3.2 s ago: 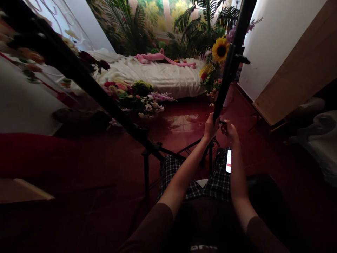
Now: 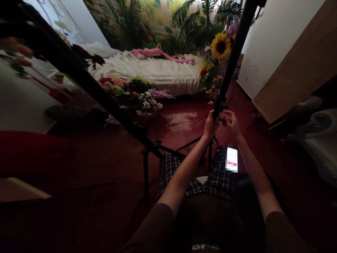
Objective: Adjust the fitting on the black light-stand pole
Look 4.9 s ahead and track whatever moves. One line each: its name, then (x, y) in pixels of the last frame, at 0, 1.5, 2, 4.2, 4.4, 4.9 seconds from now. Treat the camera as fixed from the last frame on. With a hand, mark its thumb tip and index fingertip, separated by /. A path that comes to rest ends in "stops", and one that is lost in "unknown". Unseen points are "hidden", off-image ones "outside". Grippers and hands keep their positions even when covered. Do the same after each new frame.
black light stand: (219, 108) (211, 126) stops
black light stand: (126, 124) (126, 124) (120, 115) (122, 118) (123, 119) (126, 118)
left hand: (219, 116)/(217, 112) (116, 119)/(123, 116) (128, 114)/(132, 119) (135, 115)/(134, 117) stops
right hand: (224, 115)/(224, 113) (188, 135)/(188, 136) (144, 128)/(139, 129) (126, 122)/(121, 109) (144, 132)/(139, 126) (145, 130)/(149, 126)

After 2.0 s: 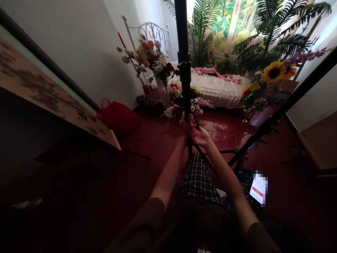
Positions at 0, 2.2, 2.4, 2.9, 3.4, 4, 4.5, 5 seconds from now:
black light stand: (250, 143) (250, 143) (250, 143) (250, 143) (250, 143) (250, 143) (260, 128) (260, 129)
left hand: (191, 113)/(191, 117) (193, 115)/(191, 116) (192, 115)/(190, 115) (192, 115)/(191, 115) (192, 115)/(190, 115) (199, 146)/(193, 142) (260, 137)/(257, 131) (261, 136)/(258, 134)
right hand: (195, 126)/(194, 125) (190, 119)/(191, 109) (197, 129)/(195, 124) (196, 128)/(198, 125) (198, 121)/(195, 130) (255, 143)/(249, 143) (265, 149)/(257, 149) (265, 138)/(258, 143)

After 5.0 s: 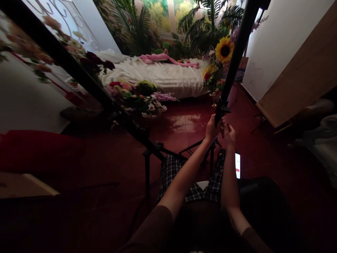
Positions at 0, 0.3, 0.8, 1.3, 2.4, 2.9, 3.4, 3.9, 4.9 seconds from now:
right hand: (224, 121)/(222, 127) (227, 119)/(223, 127) (224, 125)/(225, 122) (217, 120)/(223, 114) (220, 116)/(224, 107) (225, 128)/(225, 121) (228, 119)/(226, 128) (225, 118)/(224, 127) (230, 124)/(223, 124)

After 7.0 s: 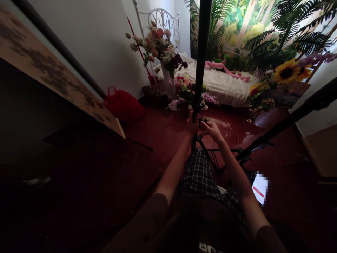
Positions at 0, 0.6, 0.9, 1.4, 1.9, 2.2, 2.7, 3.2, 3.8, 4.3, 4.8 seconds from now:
black light stand: (256, 144) (256, 144) (256, 144) (256, 144) (256, 144) (256, 144) (256, 144) (256, 144) (298, 132) (303, 132) (298, 130)
left hand: (198, 113)/(198, 114) (197, 108)/(198, 111) (198, 86)/(200, 93) (199, 72)/(201, 80) (199, 76)/(201, 84) (199, 80)/(202, 86) (199, 126)/(195, 119) (240, 147)/(239, 141) (271, 135)/(268, 133) stops
right hand: (201, 121)/(201, 125) (204, 133)/(203, 127) (205, 132)/(202, 122) (203, 124)/(204, 121) (206, 116)/(204, 129) (206, 117)/(203, 130) (247, 137)/(240, 142) (275, 150)/(265, 154) (282, 151)/(279, 156) (277, 139)/(274, 151) (271, 145)/(267, 148)

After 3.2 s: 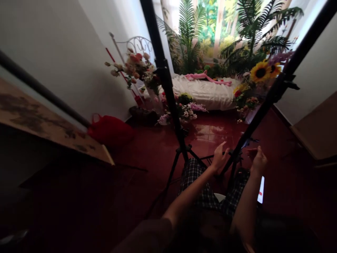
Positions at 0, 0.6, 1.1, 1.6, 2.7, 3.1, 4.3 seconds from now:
black light stand: (246, 135) (250, 126) (252, 124) stops
left hand: (228, 149)/(226, 143) (253, 131)/(250, 130) (252, 131)/(249, 129) (253, 131)/(250, 129) (254, 132)/(250, 130) (255, 133)/(250, 129) (251, 133)/(249, 132)
right hand: (259, 145)/(251, 151) (264, 145)/(262, 150) (258, 134)/(258, 146) (254, 141)/(252, 145) unknown

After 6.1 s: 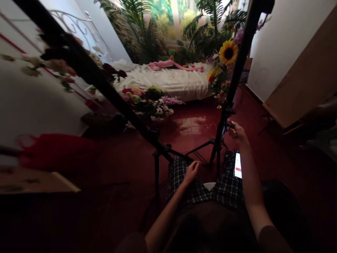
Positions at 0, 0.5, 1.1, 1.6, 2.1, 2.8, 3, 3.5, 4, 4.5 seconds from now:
black light stand: (224, 118) (211, 134) stops
black light stand: (143, 127) (143, 127) (136, 121) (138, 123) (138, 121) (135, 123) (136, 123) (138, 123) stops
left hand: (199, 164)/(201, 165) (129, 122)/(133, 123) (136, 120)/(146, 124) (137, 119)/(146, 123) unknown
right hand: (230, 119)/(228, 123) (221, 130)/(223, 134) (160, 134)/(153, 141) (158, 132)/(158, 129) (154, 130)/(153, 136) (129, 119)/(118, 100) (130, 121)/(121, 103) (135, 122)/(127, 107) (160, 136)/(156, 130) (153, 128)/(162, 137)

